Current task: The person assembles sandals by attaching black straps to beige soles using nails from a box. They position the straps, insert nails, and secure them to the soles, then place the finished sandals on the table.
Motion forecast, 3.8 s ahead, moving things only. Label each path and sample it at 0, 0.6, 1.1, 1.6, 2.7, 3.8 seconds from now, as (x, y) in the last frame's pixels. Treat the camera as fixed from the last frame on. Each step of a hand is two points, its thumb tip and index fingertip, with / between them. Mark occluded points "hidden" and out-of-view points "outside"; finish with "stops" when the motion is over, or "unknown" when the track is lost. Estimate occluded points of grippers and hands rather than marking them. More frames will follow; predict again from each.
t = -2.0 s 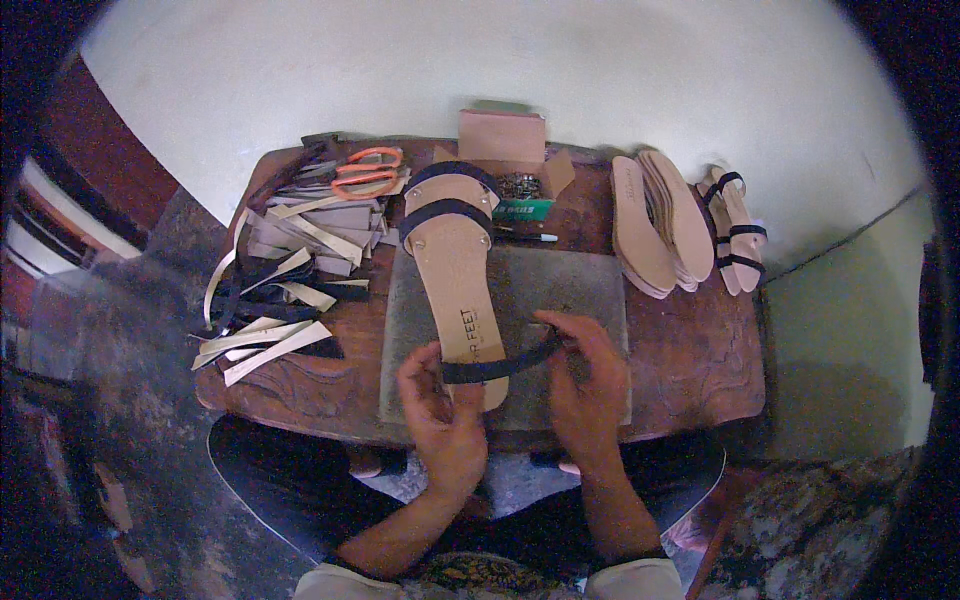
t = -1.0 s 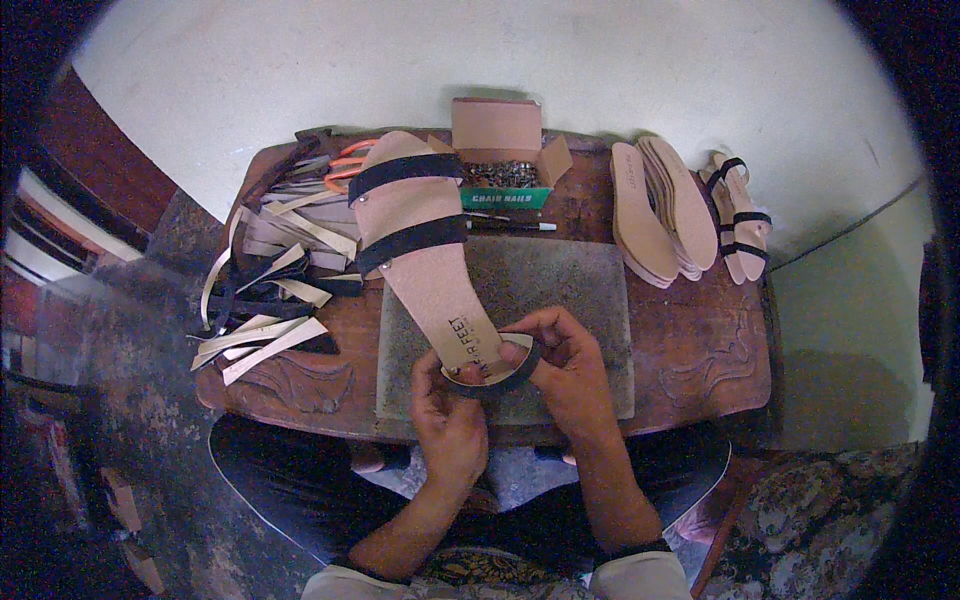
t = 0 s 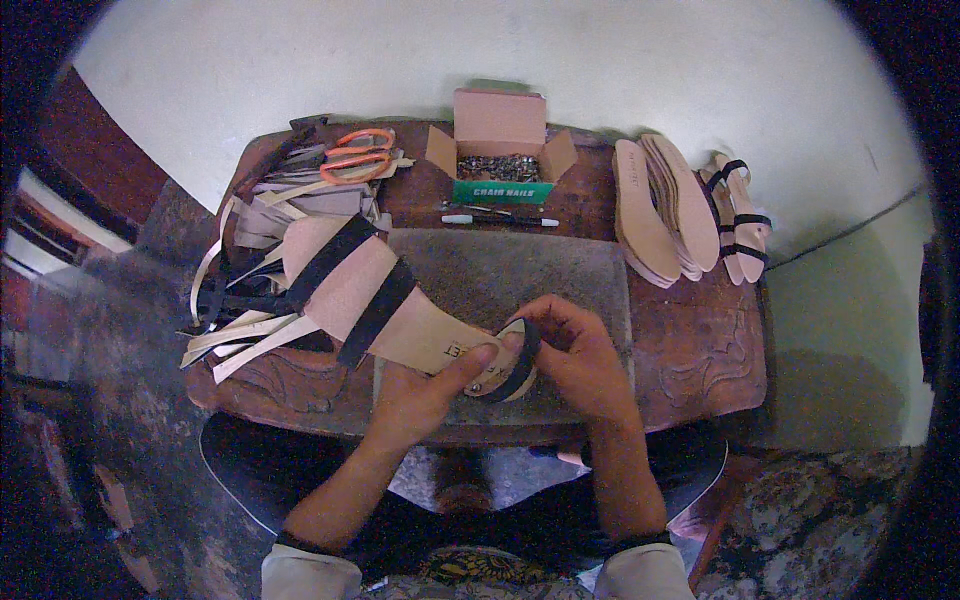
beige sandal with black straps: (405, 318) (400, 316) (407, 309) (385, 309) (363, 290) (366, 298)
left hand: (485, 350)/(478, 333) (481, 346)/(476, 331) (480, 343)/(479, 333) (465, 331)/(467, 323) (432, 301)/(426, 289) (433, 309)/(428, 298)
right hand: (512, 342)/(513, 330) (505, 340)/(507, 334) (505, 341)/(508, 331) (509, 345)/(502, 311) (529, 228)/(534, 226) (511, 179)/(512, 177)

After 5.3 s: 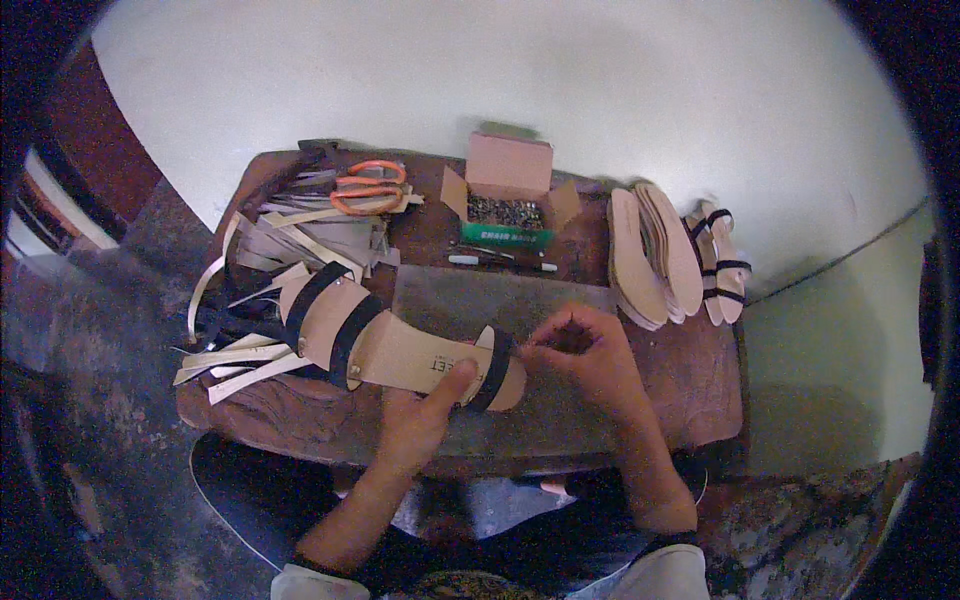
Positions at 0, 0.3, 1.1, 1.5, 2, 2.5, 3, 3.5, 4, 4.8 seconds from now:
beige sandal with black straps: (396, 346) (391, 350) (390, 353) (389, 352) (384, 359) (384, 363) (386, 371) (389, 375) (391, 376) (388, 362)
left hand: (467, 366)/(461, 348) (475, 372)/(467, 355) (472, 369)/(469, 359) (472, 370)/(467, 356) (473, 374)/(465, 359) (472, 375)/(466, 366) (472, 374)/(469, 377) (469, 372)/(469, 375) (463, 374)/(468, 380) (469, 375)/(464, 366)
right hand: (526, 349)/(540, 340) (521, 377)/(524, 362) (500, 376)/(501, 362) (498, 375)/(501, 363) (500, 373)/(493, 343) (489, 380)/(496, 360) (495, 375)/(493, 362) (489, 377)/(495, 367) (488, 376)/(493, 370) (486, 369)/(488, 357)

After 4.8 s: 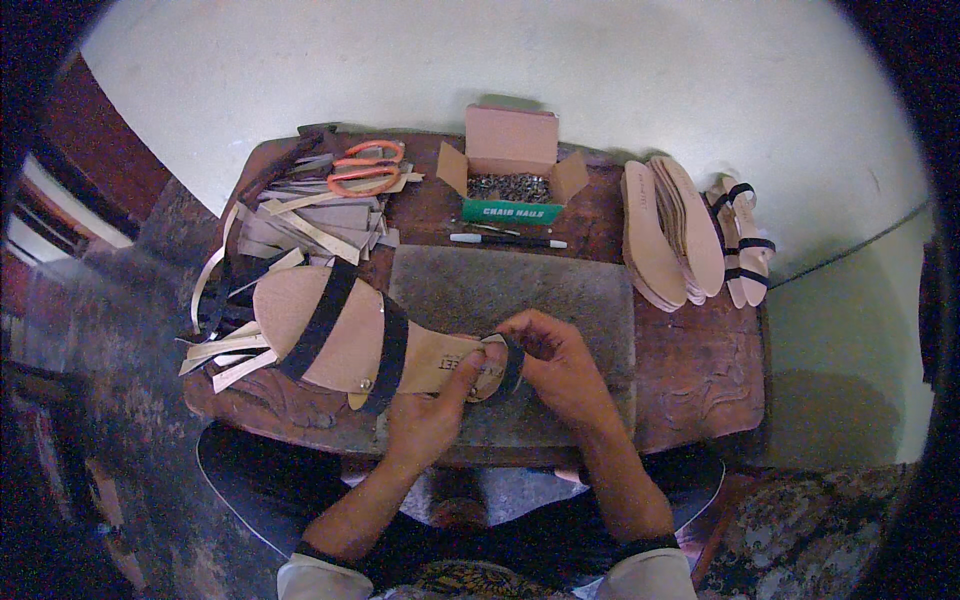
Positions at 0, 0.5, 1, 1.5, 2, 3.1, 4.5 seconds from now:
beige sandal with black straps: (390, 346) (393, 339) (396, 334) (400, 337) (403, 333) (393, 333) (504, 321)
small metal nail: hidden (490, 347) (493, 347) hidden hidden (487, 340) (595, 312)
left hand: (474, 361)/(471, 351) (473, 360)/(469, 347) (472, 355)/(471, 345) (477, 359)/(477, 348) (478, 358)/(475, 344) (469, 347)/(465, 338) (393, 333)/(410, 315)
right hand: (493, 354)/(496, 342) (497, 354)/(496, 345) (497, 351)/(497, 342) (499, 352)/(499, 343) (496, 354)/(501, 340) (523, 365)/(513, 328) (618, 319)/(608, 309)

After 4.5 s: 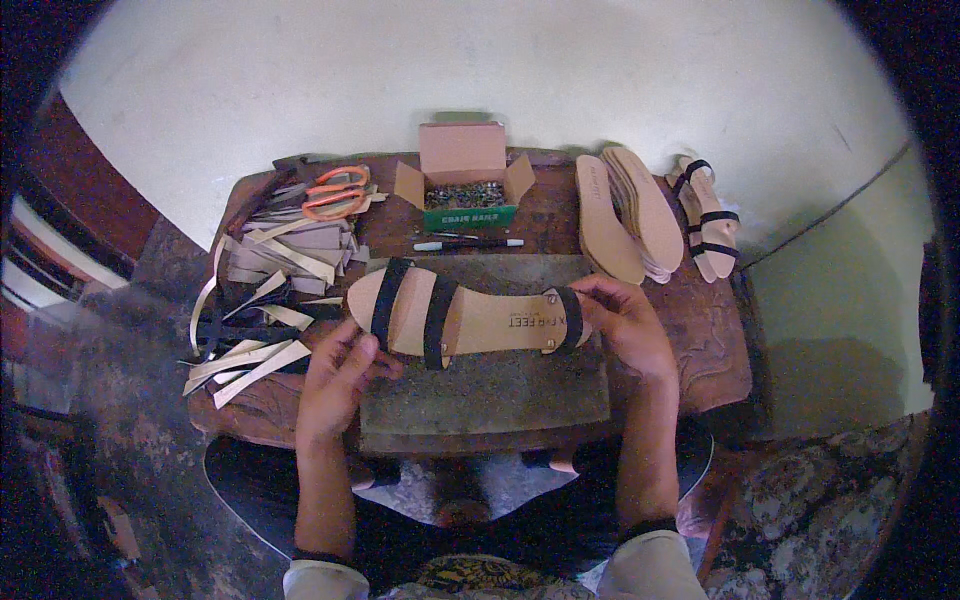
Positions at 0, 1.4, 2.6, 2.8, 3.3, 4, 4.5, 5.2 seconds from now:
beige sandal with black straps: (468, 316) (712, 314) (707, 332) (722, 333) stops
beige sole: (650, 207) (650, 207) (650, 207) (650, 207) (650, 207) (634, 209) (650, 194) (476, 358)
left hand: (366, 335)/(383, 319) (684, 397)/(679, 397) (682, 374)/(676, 359) (670, 375)/(665, 358) (489, 316)/(487, 309) (620, 198)/(609, 198) (643, 187)/(634, 180) (393, 353)/(395, 349)
right hand: (577, 303)/(567, 295) (723, 364)/(713, 355) (730, 356)/(732, 350) (738, 341)/(742, 328) (577, 307)/(582, 291) (658, 237)/(666, 235) (673, 230)/(676, 223) (544, 355)/(524, 333)

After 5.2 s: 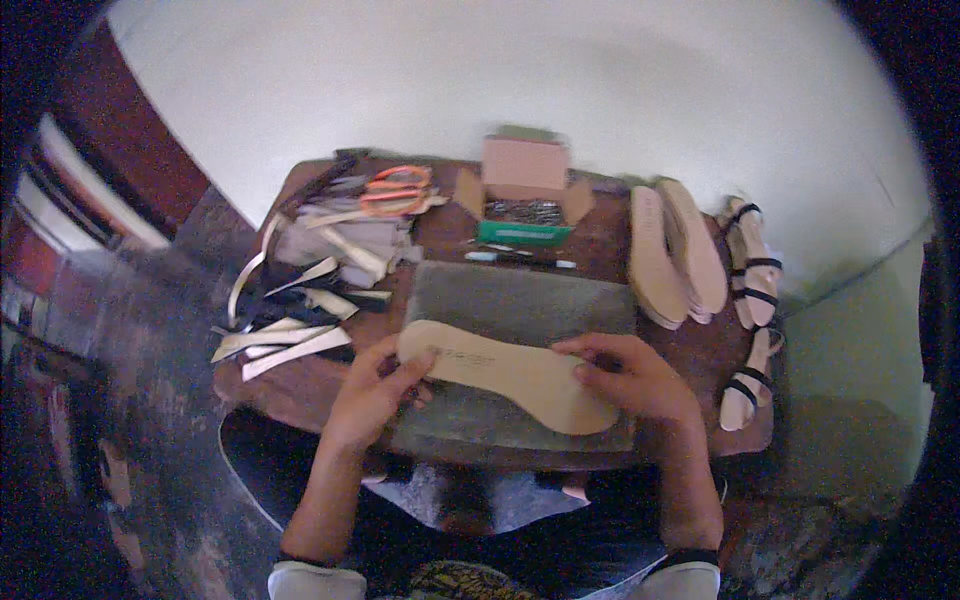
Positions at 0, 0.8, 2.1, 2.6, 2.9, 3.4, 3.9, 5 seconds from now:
beige sole: (510, 372) (491, 371) (509, 379) stops
black strap with cream backing: (295, 351) (295, 351) (377, 349) (513, 345) (533, 340) (531, 338) (530, 337) (538, 338)
left hand: (430, 356)/(432, 352) (415, 377)/(404, 386) (311, 354)/(313, 344) (446, 316)/(451, 293) (473, 331)/(471, 309) (479, 307)/(475, 293) (497, 225)/(498, 220) (487, 339)/(497, 320)
right hand: (577, 379)/(561, 354) (487, 355)/(476, 324) (479, 365)/(477, 350) (587, 394)/(586, 372) (608, 365)/(605, 348) (592, 334)/(594, 321) (535, 217)/(537, 216) (536, 285)/(544, 275)

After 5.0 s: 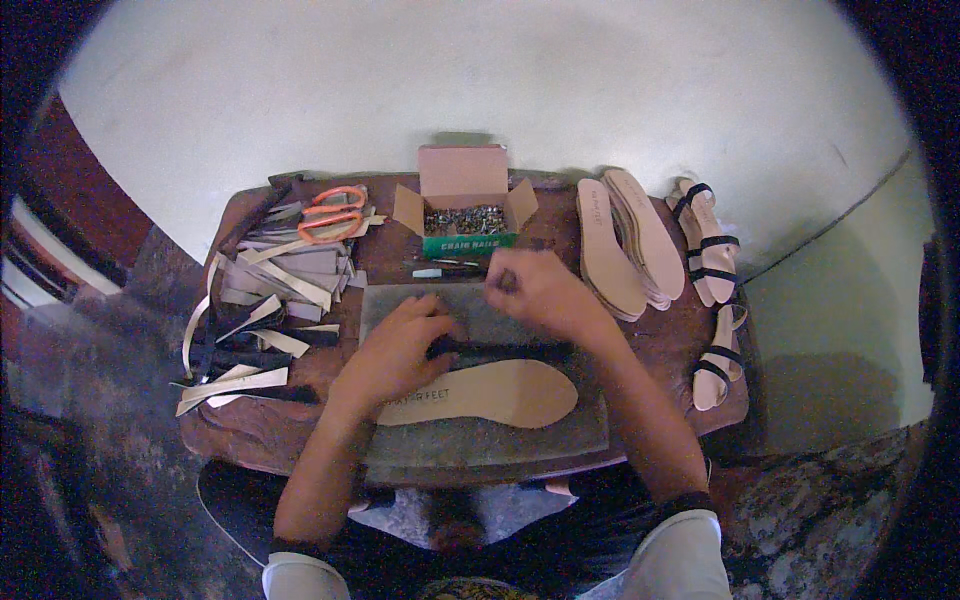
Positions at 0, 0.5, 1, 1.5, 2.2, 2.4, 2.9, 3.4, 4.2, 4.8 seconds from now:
beige sole: (475, 393) (475, 393) (475, 393) (475, 393) (467, 422) (459, 425) (445, 430) (445, 432) (446, 420) (441, 418)
black strap with cream backing: (499, 349) (501, 344) (529, 314) (581, 289) (558, 297) (534, 311) (524, 317) (506, 321) (470, 299) (460, 293)
small metal nail: hidden (506, 315) hidden hidden hidden hidden hidden hidden (487, 384) (481, 385)
left hand: (447, 357)/(455, 337) (455, 353)/(463, 335) (445, 285)/(455, 276) (514, 335)/(512, 321) (493, 408)/(483, 389) (485, 407)/(484, 389) (470, 412)/(480, 386) (472, 417)/(476, 398) (460, 397)/(461, 377) (460, 396)/(459, 378)
right hand: (490, 296)/(498, 284) (510, 315)/(515, 306) (645, 290)/(638, 283) (564, 325)/(562, 311) (554, 331)/(549, 321) (531, 355)/(524, 344) (522, 360)/(513, 347) (508, 366)/(500, 361) (502, 393)/(494, 378) (490, 395)/(489, 382)

